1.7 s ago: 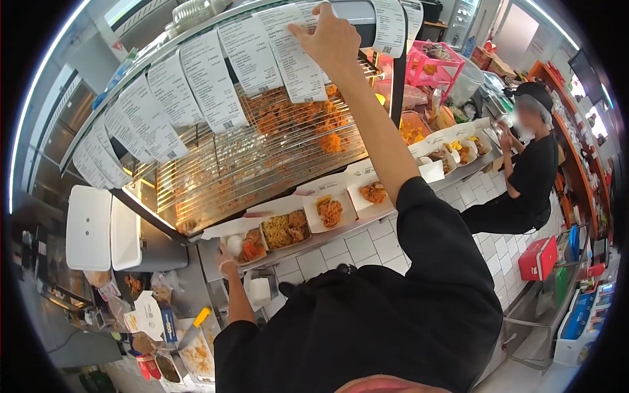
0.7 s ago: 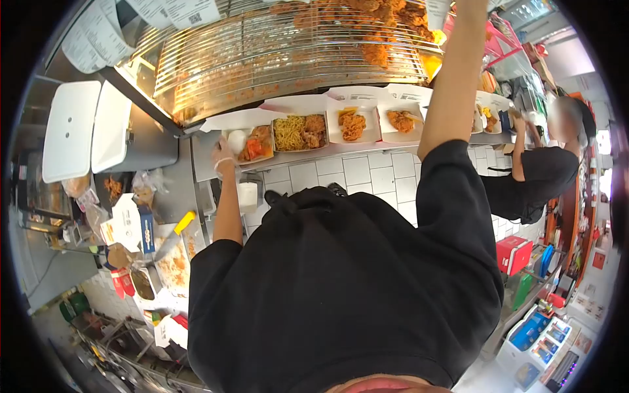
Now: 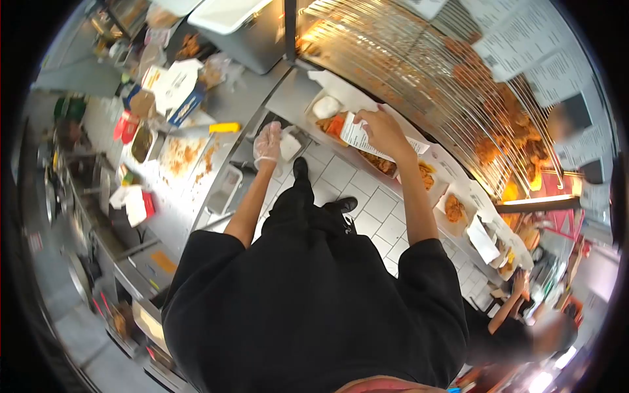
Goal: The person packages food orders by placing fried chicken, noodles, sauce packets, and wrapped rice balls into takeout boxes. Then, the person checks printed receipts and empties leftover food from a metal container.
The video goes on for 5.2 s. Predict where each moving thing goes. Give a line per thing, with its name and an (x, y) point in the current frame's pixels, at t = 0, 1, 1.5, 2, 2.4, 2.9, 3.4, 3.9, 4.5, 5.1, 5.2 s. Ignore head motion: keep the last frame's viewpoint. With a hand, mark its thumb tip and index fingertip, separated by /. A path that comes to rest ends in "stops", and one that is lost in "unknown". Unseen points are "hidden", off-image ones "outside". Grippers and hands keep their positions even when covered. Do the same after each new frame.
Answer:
wrapped rice ball: hidden (265, 15) outside (245, 84) (305, 88) (312, 106) (360, 136) (379, 170) (325, 144) (289, 127) (289, 130)
left hand: (274, 126)/(279, 127) (212, 167)/(219, 167) (195, 123)/(201, 113) (226, 82)/(254, 67) (292, 81)/(312, 80) (300, 99)/(314, 91) (372, 135)/(368, 112) (388, 168)/(373, 147) (313, 143)/(320, 128) (275, 123)/(290, 114) (274, 126)/(292, 118)
right hand: (365, 126)/(359, 123) (251, 24)/(249, 23) (221, 12)/outside unknown

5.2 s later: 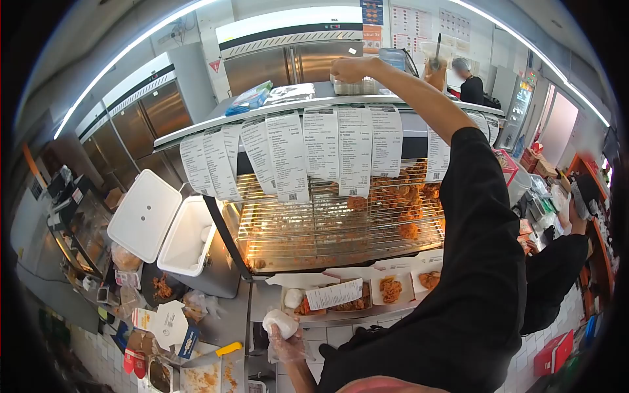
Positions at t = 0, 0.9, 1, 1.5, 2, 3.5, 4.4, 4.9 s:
wrapped rice ball: (280, 323) (251, 349) (242, 363) (229, 343) hidden (249, 306) (293, 297) (297, 297)
clear plastic clamshell container: (354, 84) (287, 246) (281, 259) (262, 309) (248, 308) (250, 304) (291, 298) (294, 299)
left hand: (270, 325)/(277, 316) (244, 356)/(242, 343) (237, 368)/(234, 359) (228, 338)/(221, 337) (251, 302)/(246, 299) (244, 306)/(238, 305) (291, 295)/(280, 292) (273, 295)/(276, 295)
right hand: (337, 80)/(339, 78) (242, 73)/(237, 70) (232, 193)/(230, 187) (255, 296)/(258, 298) (259, 306)/(248, 296) (259, 299)/(259, 302) (306, 315)/(310, 304) (348, 329)/(347, 323)

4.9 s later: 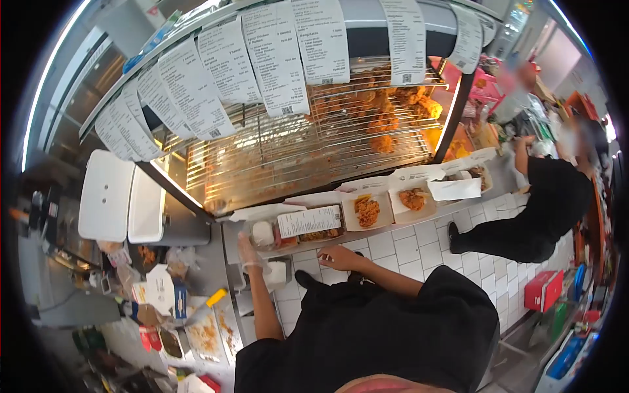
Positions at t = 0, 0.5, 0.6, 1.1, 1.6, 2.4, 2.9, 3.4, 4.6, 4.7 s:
long printed receipt: (275, 61) (275, 61) (275, 61) (275, 61) (275, 61) (275, 61) (275, 61) (275, 61) (309, 53) (312, 52)
left hand: (239, 236)/(245, 233) (250, 232)/(241, 233) (266, 232)/(245, 228) (251, 228)/(241, 225) (233, 261)/(231, 258) (311, 269)/(299, 262) (296, 261)/(303, 256) (277, 271)/(279, 260) (263, 260)/(267, 255) (263, 262)/(267, 258)
right hand: (321, 264)/(320, 257) (341, 249)/(340, 242) (346, 250)/(344, 243) (321, 263)/(315, 256) (312, 198)/(309, 194) (312, 269)/(302, 259) (321, 261)/(313, 254) (314, 253)/(308, 246) outside outside

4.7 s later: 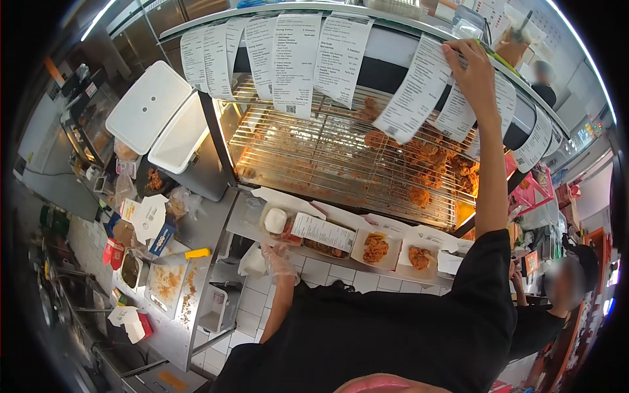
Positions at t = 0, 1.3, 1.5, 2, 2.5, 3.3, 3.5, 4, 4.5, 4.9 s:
short printed receipt: (456, 112) (456, 112) (456, 112) (503, 117) (515, 129) stops
long printed receipt: (414, 89) (428, 89) (428, 89) (428, 89) (434, 94) (495, 116) stops
short printed receipt: (341, 59) (341, 59) (341, 59) (341, 59) (341, 59) (341, 59) (360, 63) (376, 68) (432, 91) (422, 87)
printed receipt: (499, 112) (523, 140) stops
left hand: (263, 245)/(267, 243) (271, 245)/(273, 241) (273, 243)/(277, 239) (272, 244)/(274, 238) (270, 238)/(276, 234) (268, 229)/(274, 223) (269, 231)/(276, 225) (270, 236)/(275, 230) (258, 247)/(264, 241) (257, 245)/(264, 239)
right hand: (446, 49)/(450, 46) (526, 99)/(527, 97) (524, 98)/(525, 94) (490, 74)/(492, 72) (457, 56)/(461, 50) (371, 22)/(374, 20) (379, 32)/(384, 21) (400, 44)/(406, 27) (410, 48)/(428, 37) (411, 50)/(438, 40)

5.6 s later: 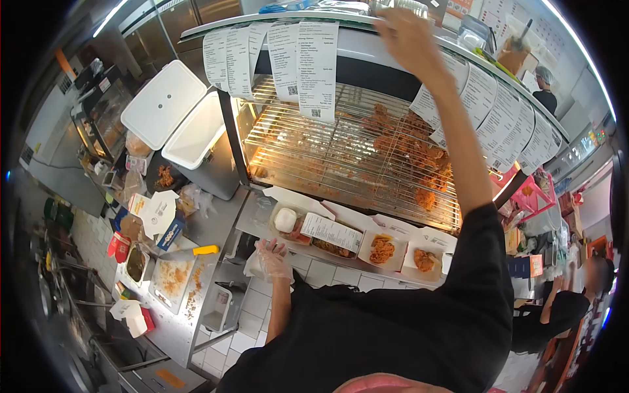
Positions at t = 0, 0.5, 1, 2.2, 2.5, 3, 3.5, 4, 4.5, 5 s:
long printed receipt: (317, 72) (384, 83) (393, 90) (339, 77) (339, 77) hidden hidden hidden hidden hidden
left hand: (257, 244)/(265, 239) (250, 241)/(260, 236) (228, 233)/(238, 228) (201, 238)/(192, 246) (191, 254)/(187, 258) (208, 328)/(207, 319) (179, 373)/(186, 373) (171, 290)/(173, 289) (176, 267)/(174, 266) (151, 278)/(150, 277)
right hand: (376, 24)/(380, 17) (376, 38)/(386, 30) (387, 32)/(409, 30) (221, 251)/(206, 223) (200, 249)/(197, 239) (207, 230)/(213, 215) (215, 208)/(220, 206) (187, 246)/(188, 244) (185, 267)/(183, 266) (158, 269)/(153, 263)

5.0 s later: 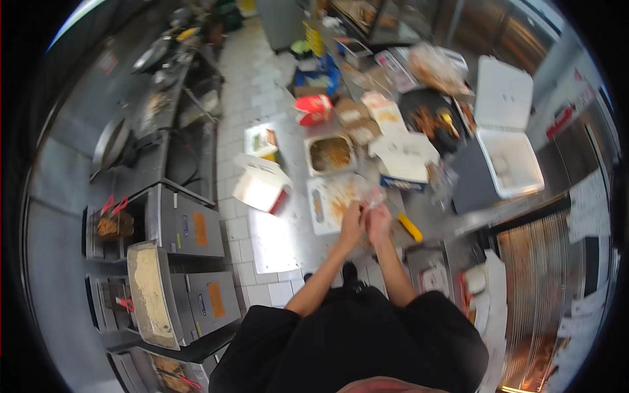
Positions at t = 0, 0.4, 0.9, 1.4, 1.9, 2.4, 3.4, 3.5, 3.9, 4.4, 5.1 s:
square metal food pan: (330, 154) (330, 154) (330, 154) (330, 154) (330, 153) (330, 172) (317, 178) (322, 180) (327, 191) (305, 187) (320, 179)
metal tongs: (332, 155) (332, 155) (332, 155) (327, 156) (355, 202) hidden hidden hidden hidden hidden hidden
clump of leftover noodles: (337, 155) (337, 155) (337, 155) (337, 155) (337, 155) (329, 168) (311, 195) (318, 197) (319, 191) (320, 180) (344, 238)
left hand: (366, 209)/(365, 206) (336, 222)/(334, 220) (336, 231)/(331, 228) (315, 187)/(315, 188) (312, 169)/(315, 172) (312, 194)/(315, 198) (301, 212)/(305, 212) (303, 211)/(307, 211) (310, 216)/(311, 219) (288, 217)/(294, 219) (287, 221)/(285, 228)
right hand: (375, 205)/(372, 192) (348, 199)/(335, 189) (362, 184)/(368, 168) (336, 149)/(332, 142) (371, 196)/(369, 193) (333, 170)/(327, 167) (326, 186)/(320, 177) (322, 192)/(318, 184) (313, 206)/(311, 201) (324, 161)/(306, 157) (331, 157)/(306, 138)

